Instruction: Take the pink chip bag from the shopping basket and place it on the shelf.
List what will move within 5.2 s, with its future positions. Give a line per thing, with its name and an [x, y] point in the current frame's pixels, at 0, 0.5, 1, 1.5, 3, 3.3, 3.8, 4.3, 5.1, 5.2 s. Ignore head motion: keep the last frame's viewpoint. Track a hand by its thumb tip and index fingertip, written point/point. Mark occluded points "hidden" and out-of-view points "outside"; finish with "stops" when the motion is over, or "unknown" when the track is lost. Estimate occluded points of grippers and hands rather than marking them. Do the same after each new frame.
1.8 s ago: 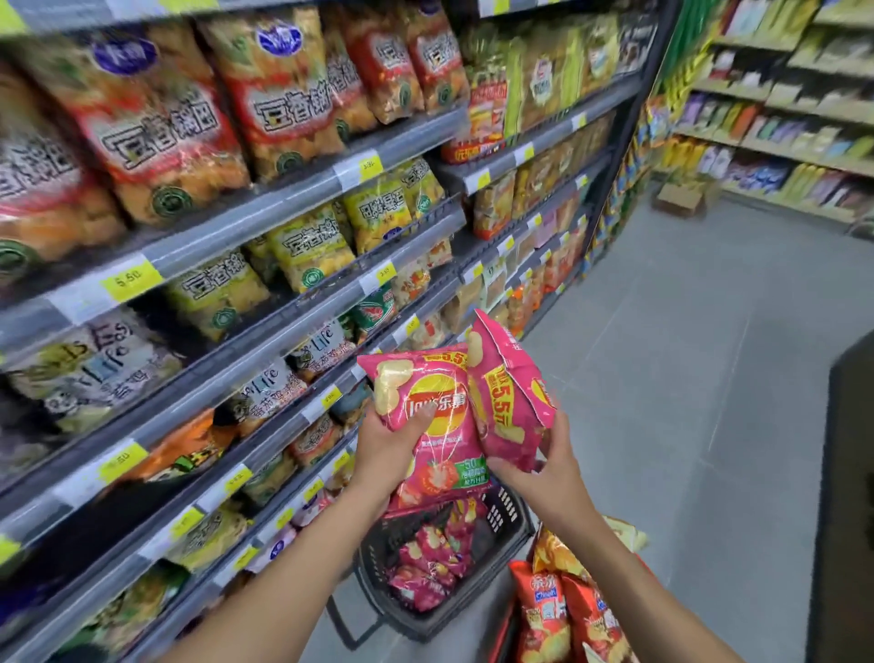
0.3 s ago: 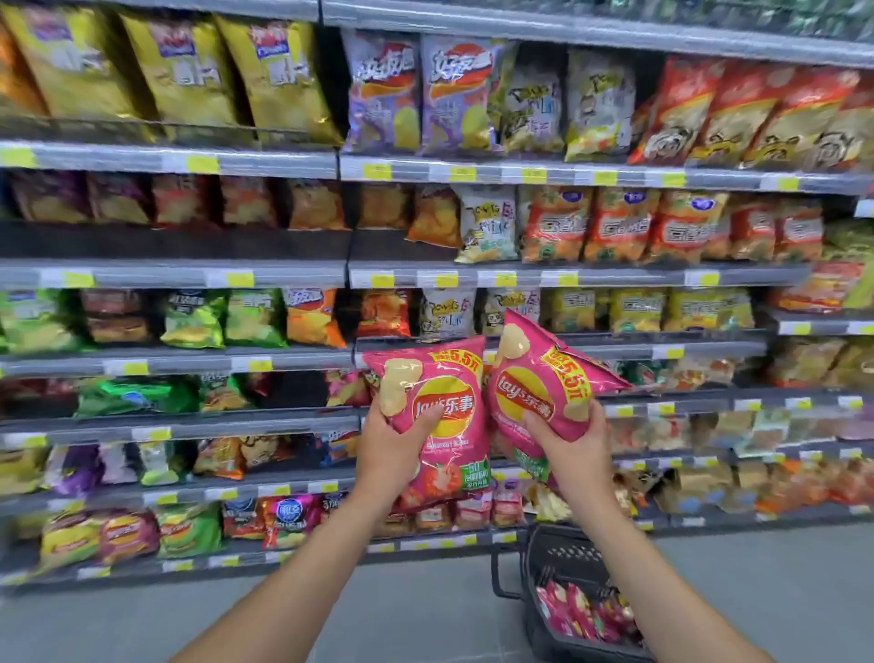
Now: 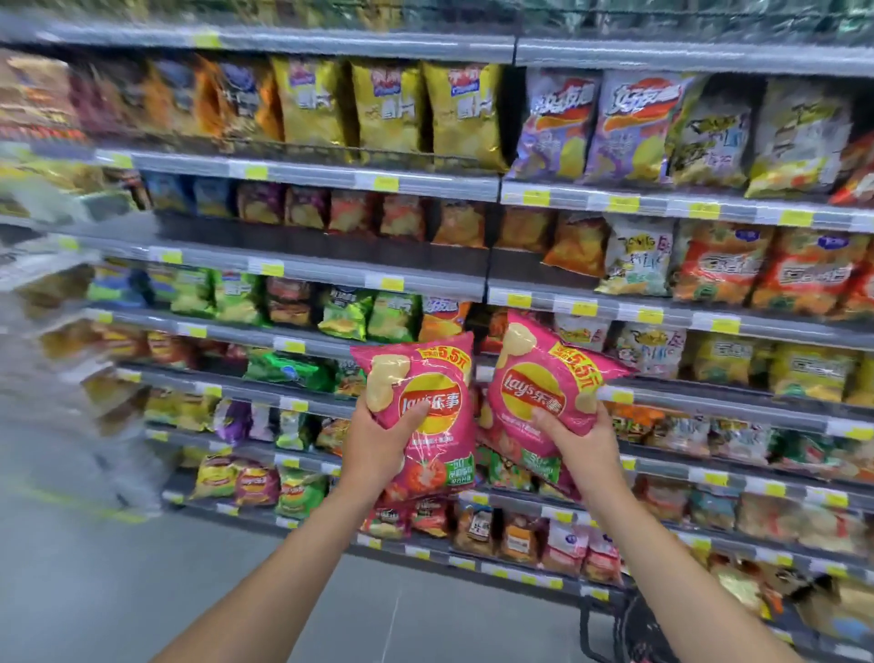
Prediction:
pink Lay's chip bag: [423, 417] [51, 431] outside outside outside outside outside stops
pink Lay's chip bag: [542, 402] [229, 369] outside outside outside [14, 152] [33, 118] [58, 92] [102, 99] [107, 101]
left hand: [426, 403]/[399, 391] [30, 407]/[24, 411] outside outside outside outside outside outside stops
right hand: [532, 409]/[561, 395] [192, 380]/[249, 360] outside outside outside outside/[16, 137] outside/[31, 108] [27, 74]/[55, 89] [81, 115]/[116, 103] [88, 116]/[121, 105]

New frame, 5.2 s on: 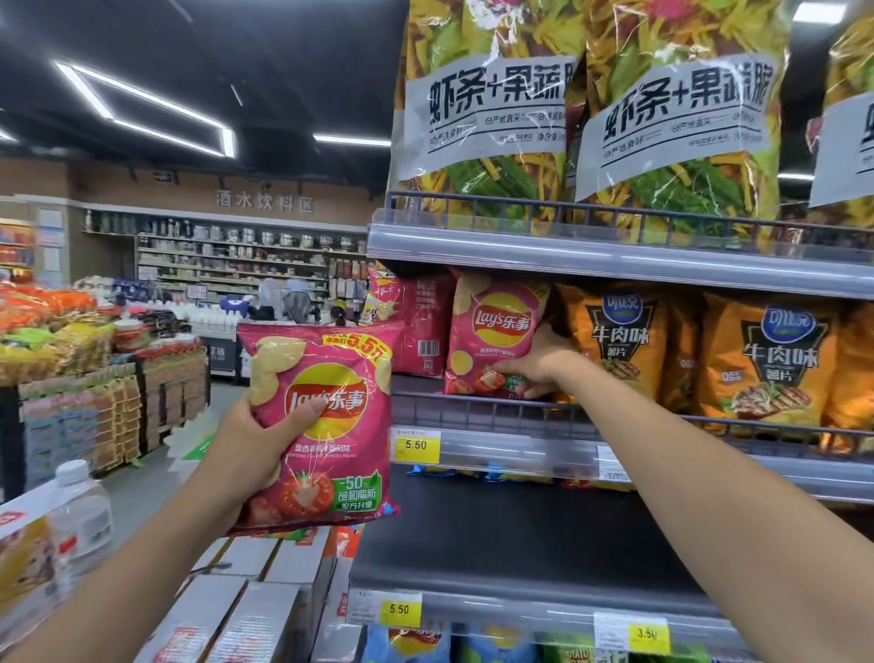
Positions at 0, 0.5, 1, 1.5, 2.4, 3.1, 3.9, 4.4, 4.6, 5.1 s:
pink Lay's chip bag: [321, 424] [322, 425] [323, 424] [395, 370] [398, 326] [398, 328] [410, 327] stops
pink Lay's chip bag: [496, 335] [507, 337] [506, 337] [512, 317] [512, 317] [504, 335] stops
left hand: [328, 399]/[308, 391] [328, 401]/[307, 392] [329, 396]/[307, 387] [404, 340]/[382, 344] [374, 336]/[355, 322] [394, 369]/[369, 325] [408, 364]/[388, 317] [393, 357]/[364, 310] [377, 350]/[357, 316] [510, 443]/[479, 362]
right hand: [491, 364]/[524, 342] [505, 368]/[525, 353] [509, 356]/[533, 345] [417, 363]/[429, 374] [416, 316]/[431, 337] [473, 382]/[498, 361] [485, 377]/[502, 357] [484, 375]/[504, 362] [491, 376]/[517, 372] [675, 457]/[689, 402]

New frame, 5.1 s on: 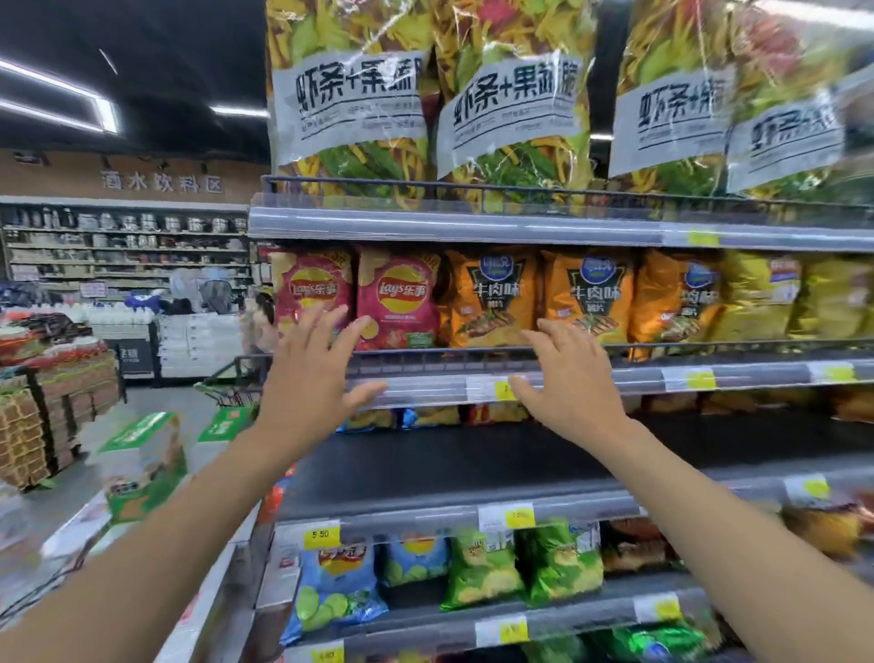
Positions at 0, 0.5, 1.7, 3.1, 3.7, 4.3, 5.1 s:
left hand: [385, 380]/[359, 320] [778, 605]/[742, 507] outside outside outside outside outside
right hand: [510, 375]/[522, 334] outside outside outside outside outside outside

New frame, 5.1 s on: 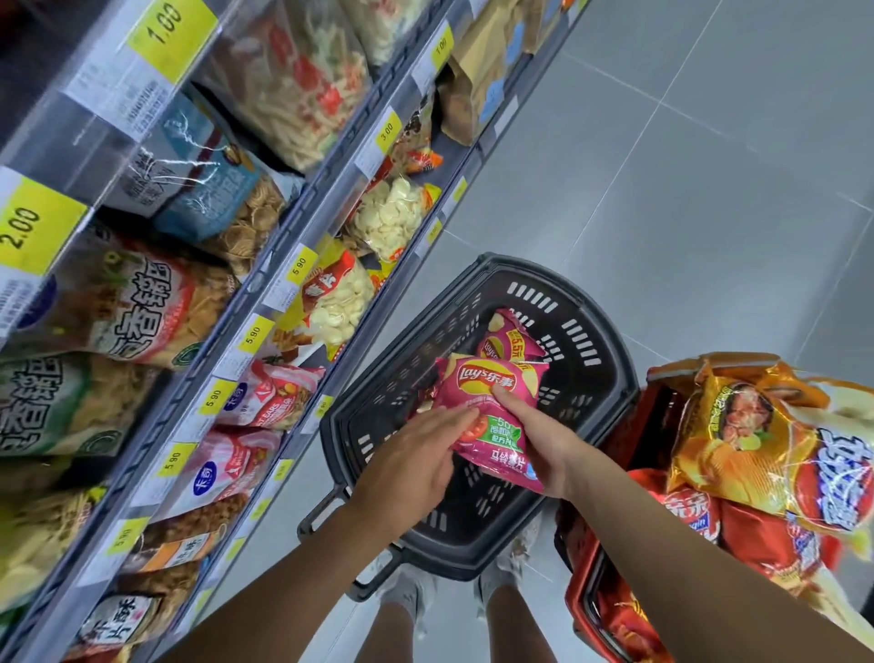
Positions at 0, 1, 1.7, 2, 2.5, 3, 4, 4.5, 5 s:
pink Lay's chip bag: [492, 414] [474, 420] [389, 423] [336, 429] [336, 423] [357, 415] [360, 274] hidden hidden
pink Lay's chip bag: [511, 338] [511, 338] [511, 338] [511, 338] [500, 354] [503, 360] outside hidden hidden
left hand: [456, 447]/[476, 400] [478, 400]/[462, 393] [399, 405]/[357, 386] [344, 415]/[292, 397] [339, 416]/[301, 403] [362, 399]/[308, 381] unknown
right hand: [486, 391]/[478, 417] [480, 416]/[487, 395] [461, 422]/[471, 408] [483, 415]/[503, 400] [515, 351]/[534, 357] [523, 358]/[523, 364] unknown

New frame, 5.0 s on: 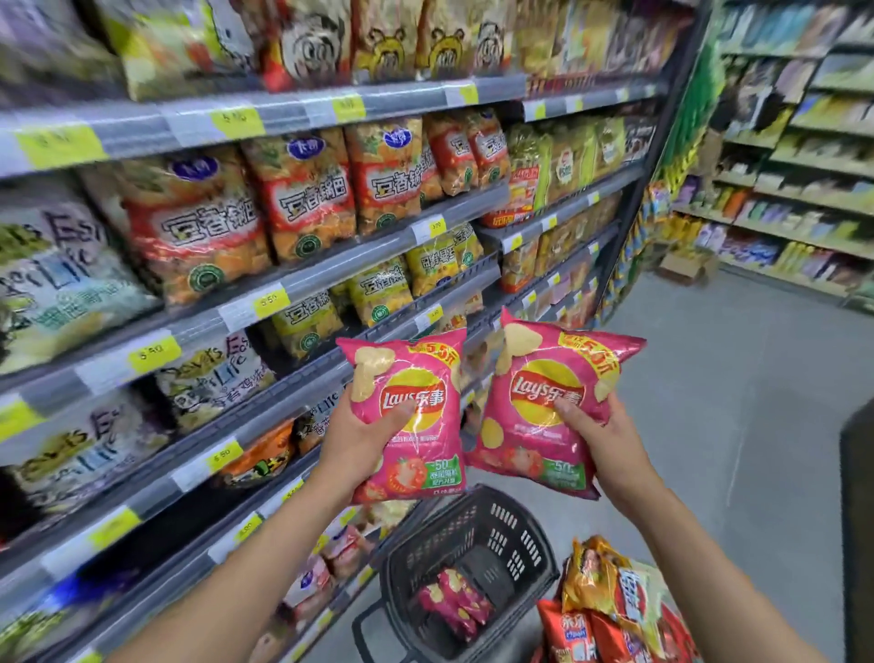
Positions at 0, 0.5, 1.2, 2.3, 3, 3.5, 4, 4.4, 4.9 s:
pink Lay's chip bag: [410, 414] [400, 486] outside hidden hidden hidden hidden hidden hidden
pink Lay's chip bag: [549, 405] [567, 461] outside hidden hidden hidden hidden hidden hidden
left hand: [419, 400]/[396, 384] [407, 473]/[371, 440] outside unknown
right hand: [555, 406]/[563, 381] [560, 436]/[548, 399] outside unknown

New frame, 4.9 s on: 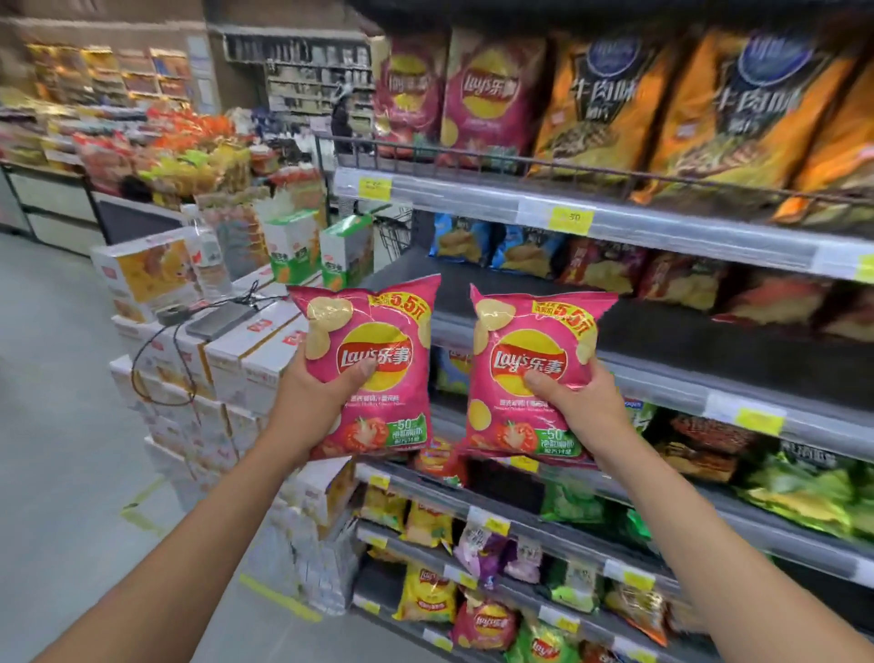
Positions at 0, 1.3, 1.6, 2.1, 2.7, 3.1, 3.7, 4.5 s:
pink Lay's chip bag: [369, 366] [319, 116] [320, 119] [318, 124] [320, 128] [320, 126] [326, 109] [290, 15]
pink Lay's chip bag: [533, 373] [364, 33] [377, 34] [385, 43] [365, 44] outside stops
left hand: [375, 359]/[346, 340] [318, 96]/[313, 94] [319, 101]/[315, 99] [315, 104]/[315, 100] [317, 108]/[314, 105] [317, 107]/[313, 104] [321, 88]/[318, 85] [276, 31]/[265, 6]
right hand: [522, 373]/[543, 351] [463, 61]/[485, 94] [460, 50]/[486, 83] [461, 57]/[488, 88] [463, 79]/[517, 65] [405, 127]/[423, 126] [373, 83]/[399, 85] [329, 41]/[338, 6]

